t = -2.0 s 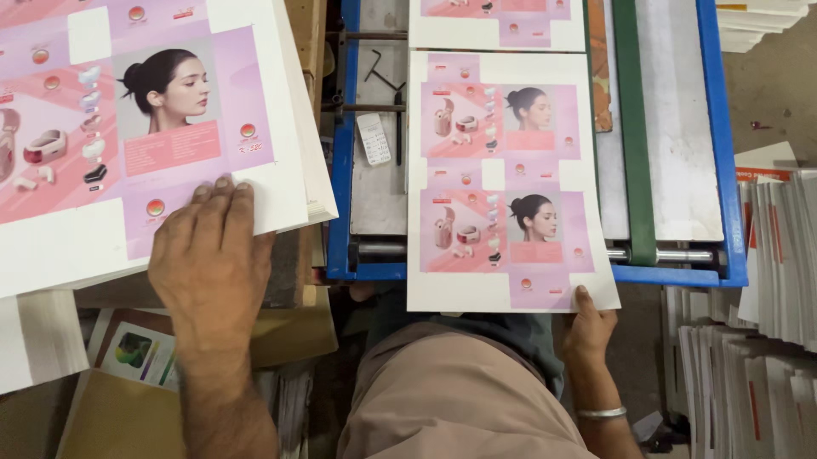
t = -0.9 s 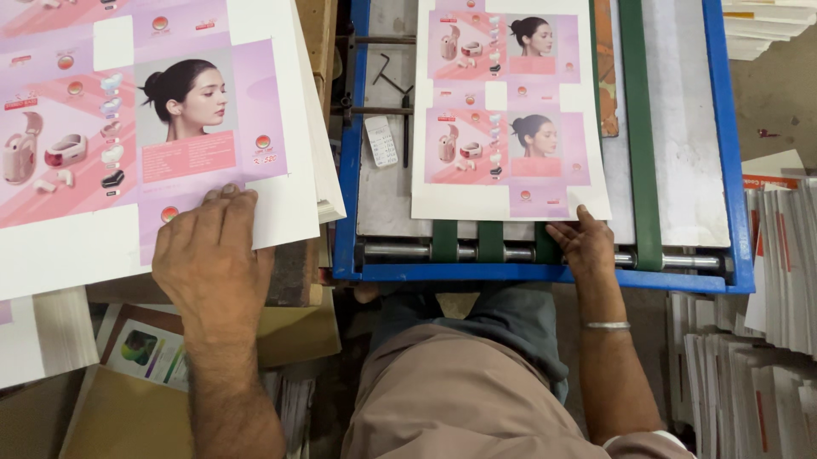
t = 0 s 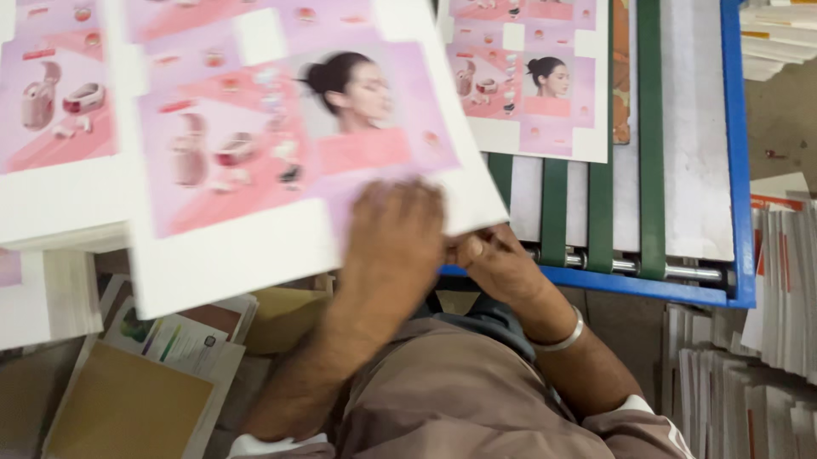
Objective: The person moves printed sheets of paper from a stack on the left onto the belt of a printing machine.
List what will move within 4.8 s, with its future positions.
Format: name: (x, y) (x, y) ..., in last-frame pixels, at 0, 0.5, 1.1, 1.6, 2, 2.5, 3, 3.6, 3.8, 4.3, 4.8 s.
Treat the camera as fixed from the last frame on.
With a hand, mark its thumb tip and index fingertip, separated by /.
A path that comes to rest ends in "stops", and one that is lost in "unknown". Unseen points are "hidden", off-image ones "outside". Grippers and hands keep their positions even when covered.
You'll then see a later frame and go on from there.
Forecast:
pink printed packaging sheet: (287, 96) (469, 88) (529, 136) (575, 126) (573, 109) (565, 39) stops
pink printed packaging sheet: (57, 89) (147, 93) (157, 81) (177, 64) (180, 60) (180, 53) (164, 52) (251, 83) (302, 89) (528, 97) (530, 155)
pink printed packaging sheet: hidden hidden hidden hidden hidden hidden hidden (60, 75) (60, 75) (159, 58) (180, 49)
left hand: (429, 228)/(429, 185) (325, 189)/(284, 131) (294, 205)/(282, 161) (282, 181)/(275, 165) (285, 183)/(276, 171) (280, 199)/(273, 178) (236, 211)/(238, 163) (377, 243)/(377, 194) (454, 280)/(440, 220) (289, 194)/(265, 140) (276, 201)/(268, 154)
right hand: (470, 239)/(445, 207) (590, 196)/(603, 176) (599, 267)/(606, 256) (580, 286)/(585, 274) (582, 247)/(587, 238) (587, 233)/(577, 234) (561, 242)/(549, 237) (465, 244)/(439, 220) (481, 211)/(469, 186) (611, 207)/(619, 197) (590, 282)/(593, 270)

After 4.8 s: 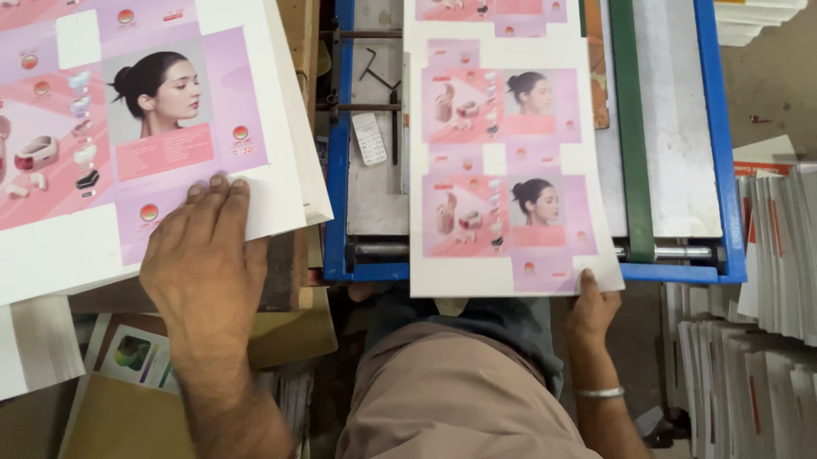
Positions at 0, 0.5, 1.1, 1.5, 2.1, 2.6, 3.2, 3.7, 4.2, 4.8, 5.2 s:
pink printed packaging sheet: (508, 163) (512, 149) (510, 102) (512, 56) (512, 56) (512, 56) (512, 56) (512, 56) (512, 56) hidden hidden
pink printed packaging sheet: (121, 102) (122, 97) (119, 95) (113, 97) (69, 97) (308, 102) (546, 112) (518, 163) (521, 126) (506, 65) (506, 65)
pink printed packaging sheet: hidden hidden hidden hidden (241, 149) (241, 149) (111, 92) (124, 83) (121, 85) (113, 96) (85, 102)
left hand: (253, 233)/(238, 188) (253, 232)/(239, 195) (251, 233)/(235, 204) (238, 247)/(223, 197) (174, 217)/(160, 177) (423, 287)/(400, 225) (277, 224)/(252, 177) (258, 219)/(246, 196) (260, 222)/(245, 199) (262, 230)/(249, 201) (191, 213)/(183, 180)
right hand: (587, 270)/(590, 257) (576, 248)/(581, 236) (580, 217)/(569, 219) (564, 231)/(552, 228) (511, 215)/(494, 205) (486, 208)/(476, 185) (606, 209)/(618, 196) (575, 273)/(579, 258) (568, 224)/(571, 216) (567, 209)/(558, 209) (543, 212)/(532, 203)

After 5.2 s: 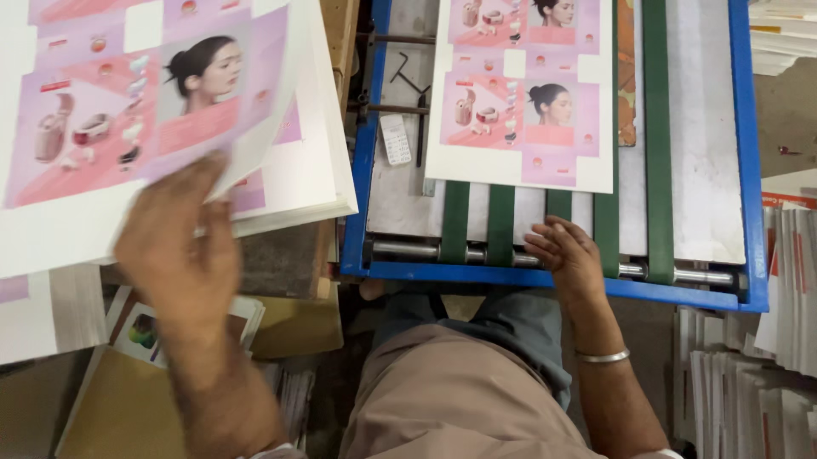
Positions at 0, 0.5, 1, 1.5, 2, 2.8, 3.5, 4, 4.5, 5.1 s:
pink printed packaging sheet: (147, 83) (339, 111) (544, 123) (523, 172) (533, 163) (537, 80) stops
pink printed packaging sheet: (291, 147) (291, 147) (151, 100) (167, 85) (172, 81) (171, 83) (153, 79) (286, 122) (511, 104) (517, 180)
pink printed packaging sheet: hidden hidden hidden hidden hidden hidden (293, 163) (293, 163) (158, 89) (173, 89)
left hand: (227, 193)/(224, 161) (452, 282)/(435, 224) (305, 202)/(287, 158) (295, 200)/(281, 168) (287, 200)/(278, 172) (292, 207)/(281, 177) (234, 193)/(227, 159) (455, 291)/(440, 226) (297, 208)/(262, 150) (277, 198)/(262, 173)
right hand: (558, 225)/(547, 217) (511, 203)/(510, 178) (623, 224)/(629, 209) (590, 294)/(599, 282) (586, 281)/(591, 273) (590, 243)/(579, 242) (538, 234)/(527, 226) (473, 227)/(454, 213) (609, 212)/(615, 204) (599, 303)/(601, 294)

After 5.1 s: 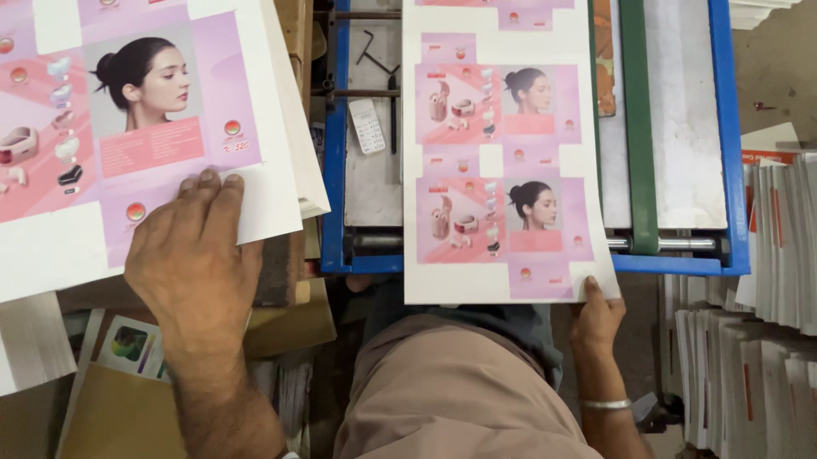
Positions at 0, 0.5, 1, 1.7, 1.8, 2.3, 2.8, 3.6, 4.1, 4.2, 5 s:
pink printed packaging sheet: (503, 163) (506, 138) (507, 98) (513, 48) (513, 48) (513, 48) (513, 48) (513, 48) hidden hidden hidden
pink printed packaging sheet: (115, 96) (114, 91) (120, 85) (118, 88) (109, 84) (259, 106) (511, 99) (502, 176) (509, 126) (506, 120) (504, 48)
pink printed packaging sheet: hidden hidden hidden hidden (264, 161) (264, 161) (96, 96) (124, 87) (107, 84) stops
left hand: (249, 207)/(229, 182) (247, 212)/(230, 191) (250, 215)/(230, 196) (216, 237)/(207, 193) (189, 225)/(178, 187) (438, 278)/(419, 220) (264, 213)/(222, 168) (247, 229)/(220, 188) (230, 211)/(218, 195) (231, 214)/(218, 196) (240, 222)/(215, 190)
right hand: (590, 280)/(591, 270) (589, 244)/(591, 233) (581, 216)/(573, 217) (549, 224)/(541, 216) (531, 219)/(522, 209) (445, 218)/(432, 193) (597, 195)/(610, 179) (571, 287)/(575, 272) (570, 228)/(577, 215) (569, 223)/(573, 212) (557, 225)/(546, 221)

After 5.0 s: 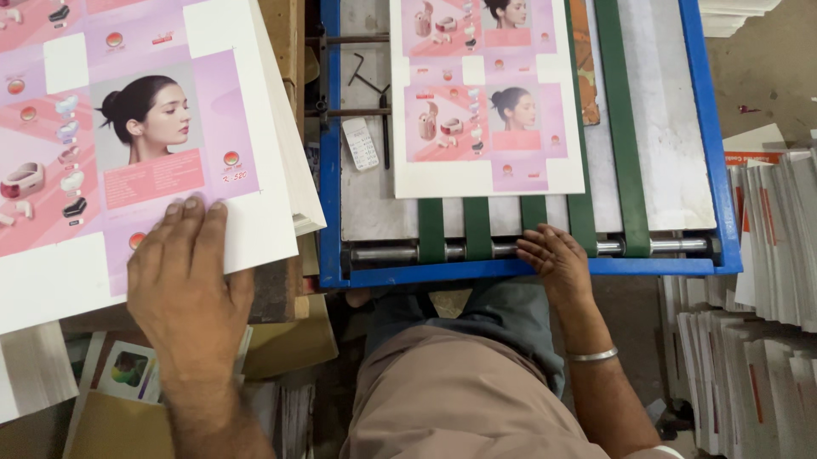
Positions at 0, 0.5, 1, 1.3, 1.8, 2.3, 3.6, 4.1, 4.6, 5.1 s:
pink printed packaging sheet: (112, 115) (181, 127) (389, 98) (504, 110) (491, 169) (492, 154) (482, 57) stops
pink printed packaging sheet: hidden outside outside (99, 116) (117, 111) (113, 109) (102, 113) (50, 116) (286, 119) (511, 110)
pink printed packaging sheet: hidden hidden hidden hidden hidden hidden hidden (208, 149) (208, 149) (103, 115)
left hand: (242, 235)/(217, 205) (352, 251)/(343, 200) (335, 258)/(290, 197) (263, 217)/(232, 173) (259, 239)/(238, 191) (248, 243)/(234, 200) (216, 244)/(203, 200) (125, 209)/(115, 181) (395, 291)/(364, 232) (251, 233)/(230, 190)
right hand: (552, 230)/(541, 226) (448, 251)/(425, 219) (543, 190)/(542, 172) (597, 201)/(607, 189) (581, 277)/(584, 266) (579, 258)/(583, 246) (533, 229)/(524, 220) (443, 219)/(428, 203) (487, 189)/(480, 168) (605, 205)/(614, 192)

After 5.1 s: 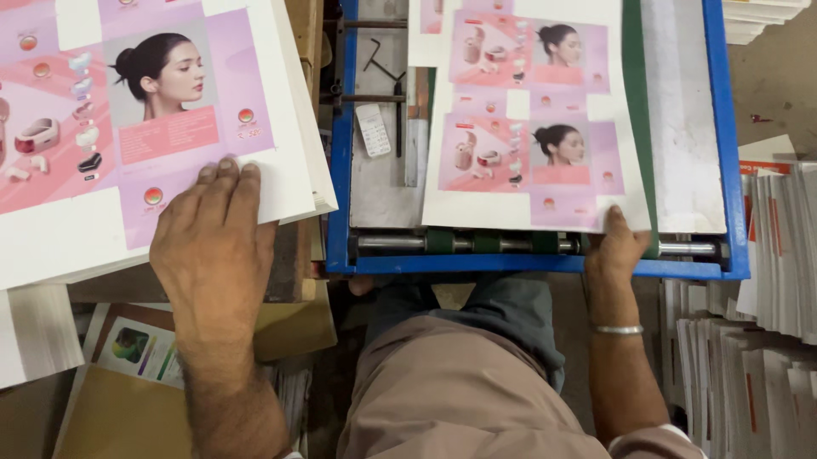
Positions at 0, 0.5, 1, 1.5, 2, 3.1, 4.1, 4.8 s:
pink printed packaging sheet: (534, 107) (514, 159) (513, 123) (506, 74) (506, 74) (506, 74) (506, 74) hidden
pink printed packaging sheet: (128, 89) (144, 86) (136, 88) (131, 96) (104, 89) (534, 125) (503, 155) (499, 103)
pink printed packaging sheet: hidden hidden hidden hidden (251, 139) (112, 108) (139, 91) (138, 89)
left hand: (265, 218)/(247, 173) (258, 214)/(241, 188) (257, 213)/(241, 191) (247, 229)/(215, 195) (175, 207)/(165, 162) (264, 199)/(253, 165) (249, 209)/(230, 187) (249, 215)/(231, 190)
right hand: (614, 209)/(624, 196) (588, 272)/(593, 261) (576, 223)/(582, 212) (577, 230)/(571, 225) (530, 220)/(522, 209) (610, 227)/(620, 210) (575, 262)/(579, 251) (571, 221)/(561, 224)

